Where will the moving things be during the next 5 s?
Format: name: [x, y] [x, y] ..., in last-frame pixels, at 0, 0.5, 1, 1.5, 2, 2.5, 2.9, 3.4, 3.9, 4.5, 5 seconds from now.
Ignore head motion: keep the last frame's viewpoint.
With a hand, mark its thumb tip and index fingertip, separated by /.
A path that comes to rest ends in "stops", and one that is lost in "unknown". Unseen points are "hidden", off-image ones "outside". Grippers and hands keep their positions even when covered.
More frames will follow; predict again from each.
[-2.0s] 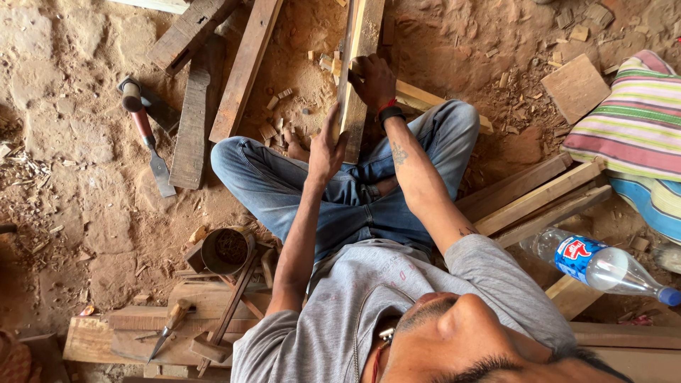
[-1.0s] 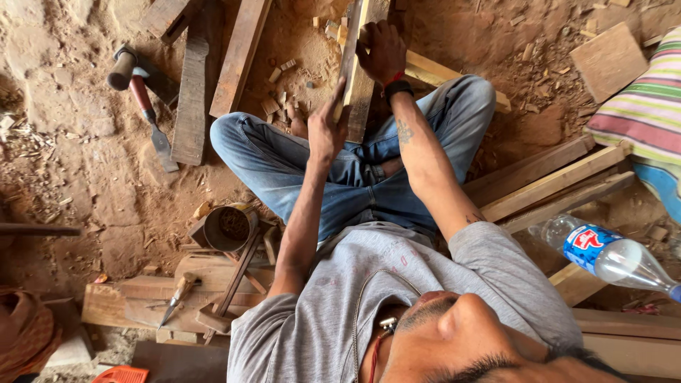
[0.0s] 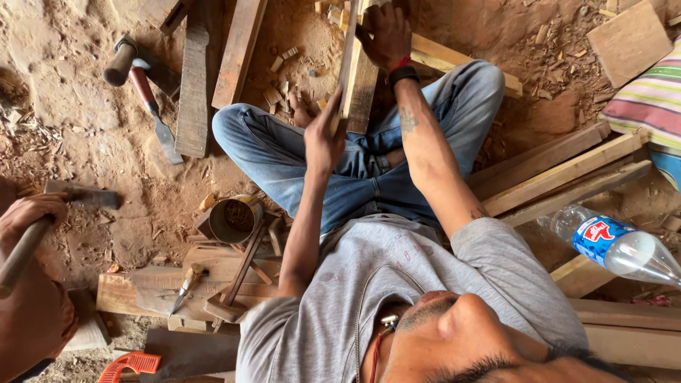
hand saw with pale wooden handle: [347, 53] [338, 57] [347, 49] [343, 59] [343, 56] [345, 42] [348, 20] [348, 30] [342, 77] [351, 37] [344, 48]
left hand: [346, 118]/[336, 88] [337, 112]/[325, 90] [348, 104]/[334, 75] [341, 120]/[329, 93] [337, 123]/[325, 96] [342, 116]/[329, 86] [346, 98]/[331, 67] [346, 103]/[335, 74] [336, 150]/[328, 121] [346, 115]/[335, 87] [343, 121]/[331, 95]
right hand: [352, 24]/[367, 10] [347, 17]/[365, 4] [346, 22]/[366, 11] [347, 23]/[365, 12] [343, 20]/[365, 14] [346, 18]/[366, 10] [347, 16]/[368, 9] [350, 18]/[369, 11] [353, 15]/outside [354, 15]/[372, 4] [349, 19]/[373, 6]

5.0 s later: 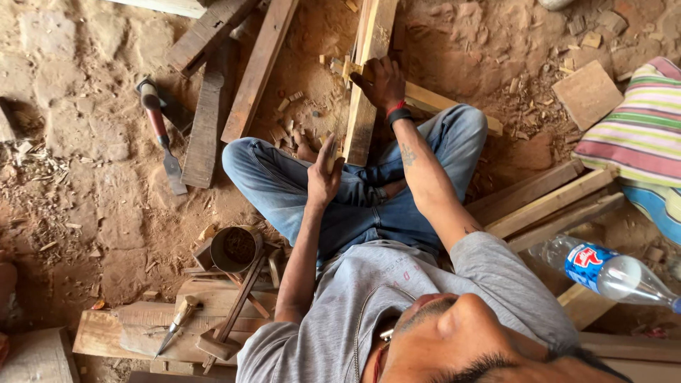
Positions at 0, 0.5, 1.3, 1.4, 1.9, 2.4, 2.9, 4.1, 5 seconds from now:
left hand: [340, 160]/[330, 136] [346, 159]/[337, 135] [347, 160]/[338, 135] [346, 160]/[337, 136] [343, 161]/[335, 137] [343, 161]/[335, 138] [344, 162]/[335, 139] [344, 162]/[335, 138] [313, 161]/[327, 153]

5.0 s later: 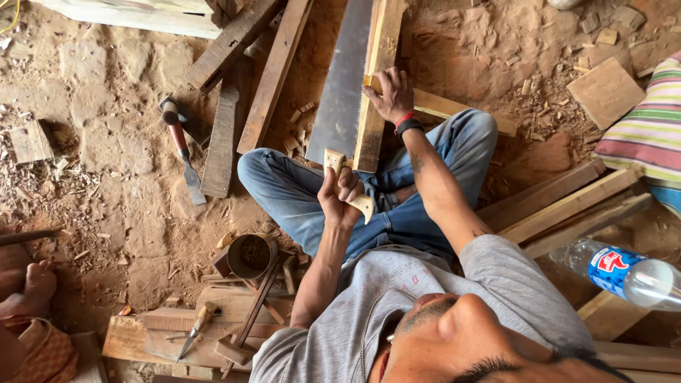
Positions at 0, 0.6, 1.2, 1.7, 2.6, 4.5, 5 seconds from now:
hand saw with pale wooden handle: [339, 106] [340, 110] [298, 110] [337, 117] [357, 111] [350, 136] [338, 117]
left hand: [325, 169]/[339, 162] [343, 175]/[337, 160] [321, 181]/[305, 165] [340, 177]/[327, 156] [356, 165]/[347, 139] [344, 189]/[336, 163] [343, 154]/[329, 135]
right hand: [358, 85]/[373, 73] [356, 92]/[372, 68] [364, 76]/[372, 53] [361, 77]/[373, 66] [362, 84]/[378, 83] unknown

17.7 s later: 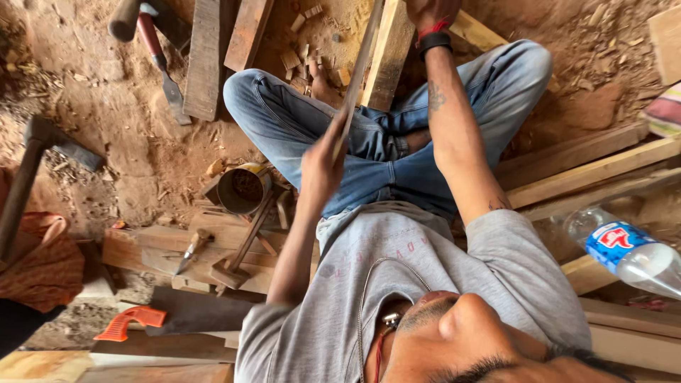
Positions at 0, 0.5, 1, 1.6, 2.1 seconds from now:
hand saw with pale wooden handle: [359, 72] [336, 98] [362, 103] stops
left hand: [348, 142]/[342, 107] [332, 160]/[325, 129] [367, 170]/[362, 142] [293, 109]/[273, 94] unknown

